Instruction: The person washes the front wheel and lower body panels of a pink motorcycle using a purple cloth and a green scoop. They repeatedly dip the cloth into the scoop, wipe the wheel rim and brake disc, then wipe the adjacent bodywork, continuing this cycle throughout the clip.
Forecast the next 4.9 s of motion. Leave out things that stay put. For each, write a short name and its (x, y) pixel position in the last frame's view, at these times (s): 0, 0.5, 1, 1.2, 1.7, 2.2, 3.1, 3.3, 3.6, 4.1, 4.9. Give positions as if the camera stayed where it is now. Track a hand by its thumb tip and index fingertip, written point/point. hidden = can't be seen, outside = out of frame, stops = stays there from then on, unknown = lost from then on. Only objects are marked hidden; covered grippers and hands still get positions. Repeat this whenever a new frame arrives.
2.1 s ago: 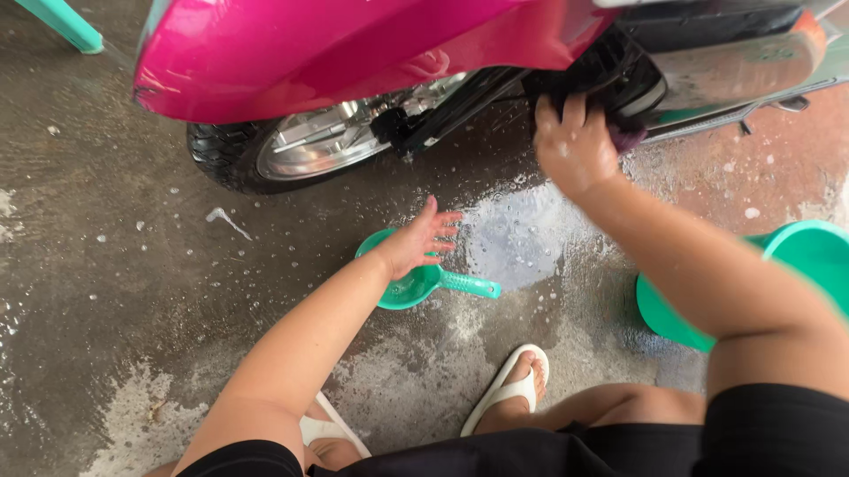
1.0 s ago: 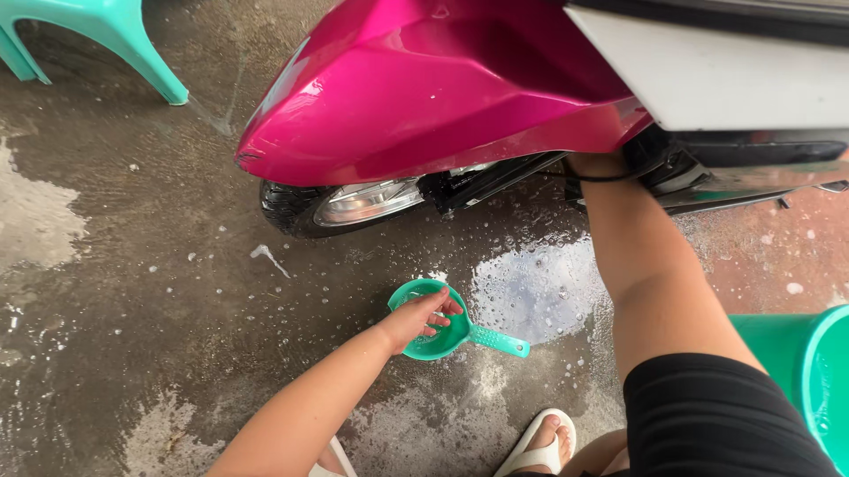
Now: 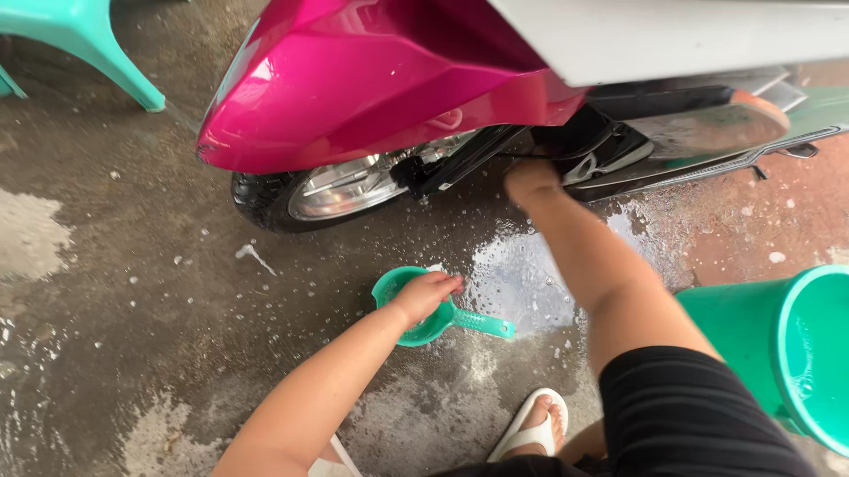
purple cloth: hidden (416, 294) (400, 302) (391, 264) (429, 265) (677, 237) (544, 184) (531, 192) (494, 256) (474, 294) (524, 246)
green plastic scoop with handle: (415, 306) (415, 306) (404, 289) (401, 267) (429, 253) (481, 292) (481, 292) (481, 292) (481, 292) (497, 287) (479, 247)
left hand: (460, 282)/(462, 292) (398, 283)/(402, 286) (382, 283)/(384, 281) (380, 248)/(379, 240) (404, 236)/(398, 222) (493, 276)/(478, 239) (511, 261)/(509, 252) (502, 248)/(495, 237) (475, 223)/(481, 222) (483, 278)/(490, 269) (510, 208)/(534, 228)
right hand: (517, 180)/(521, 173) (415, 294)/(412, 285) (393, 298)/(404, 287) (406, 280)/(393, 263) (412, 260)/(420, 251) (754, 230)/(707, 202) (580, 171)/(566, 151) (549, 170)/(531, 162) (492, 238)/(488, 244) (466, 289)/(468, 268) (526, 281)/(522, 236)

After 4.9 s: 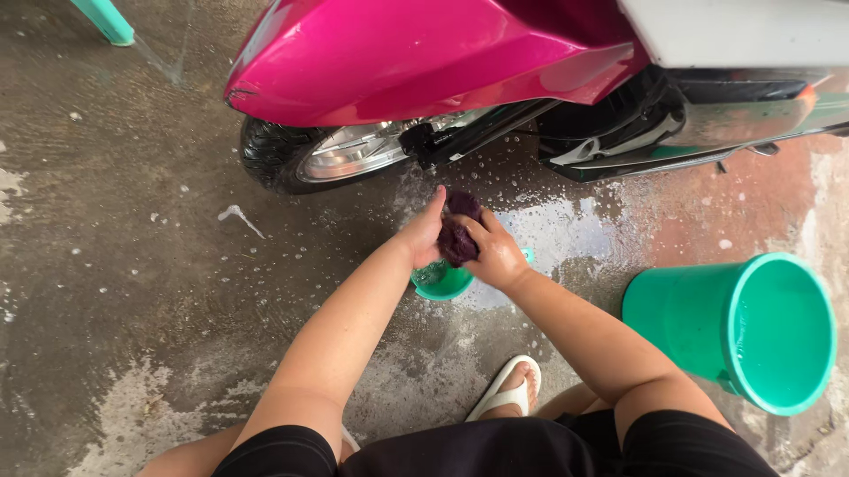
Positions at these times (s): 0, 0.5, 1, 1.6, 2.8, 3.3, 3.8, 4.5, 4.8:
purple cloth: (458, 228) (475, 208) (488, 192) (422, 235) (358, 97) (378, 115) (359, 108) (335, 121) (336, 117)
left hand: (442, 193)/(467, 212) (450, 212)/(454, 226) (450, 225)/(445, 231) (418, 232)/(417, 228) (289, 101)/(336, 91) (314, 140)/(336, 139) (315, 152)/(337, 152) (301, 156)/(325, 158) (299, 157)/(330, 162)
right hand: (461, 261)/(453, 217) (579, 135)/(592, 103) (506, 196)/(501, 189) (432, 251)/(424, 219) (363, 98)/(368, 69) (378, 110)/(394, 82) (385, 86)/(387, 69) (337, 87)/(372, 59) (316, 139)/(357, 73)

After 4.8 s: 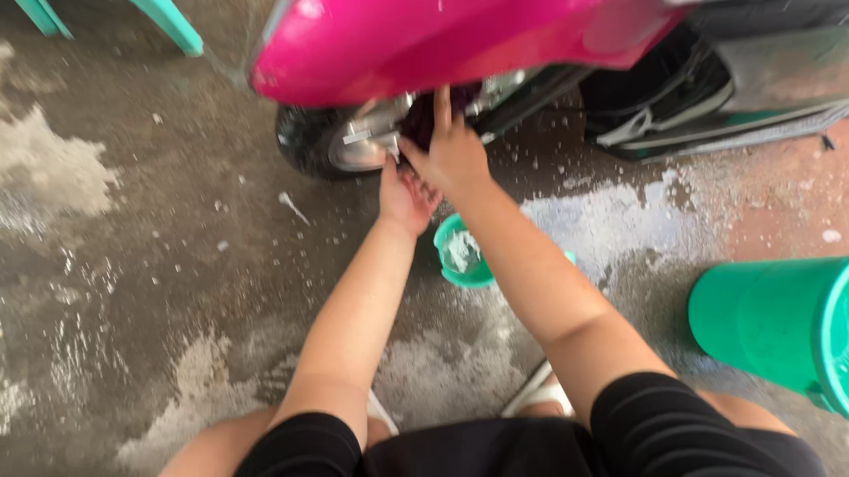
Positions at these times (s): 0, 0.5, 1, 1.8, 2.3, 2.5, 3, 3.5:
purple cloth: (427, 122) (430, 124) (440, 122) (367, 150) (416, 187) (506, 210) (474, 281) (581, 246)
green plastic scoop with handle: (472, 250) (472, 250) (472, 250) (472, 250) (472, 250) (472, 250) (543, 280) (526, 324)
left hand: (390, 159)/(419, 165) (387, 151)/(424, 153) (385, 148)/(409, 141) (363, 180)/(383, 159) (409, 198)/(426, 195) (506, 230)/(506, 235) (481, 250)/(478, 242) (477, 296)/(465, 289)
right hand: (405, 144)/(453, 77) (430, 129)/(472, 89) (427, 144)/(453, 111) (378, 184)/(378, 149) (423, 188)/(432, 173) (511, 216)/(523, 213) (471, 292)/(480, 257) (601, 269)/(590, 211)

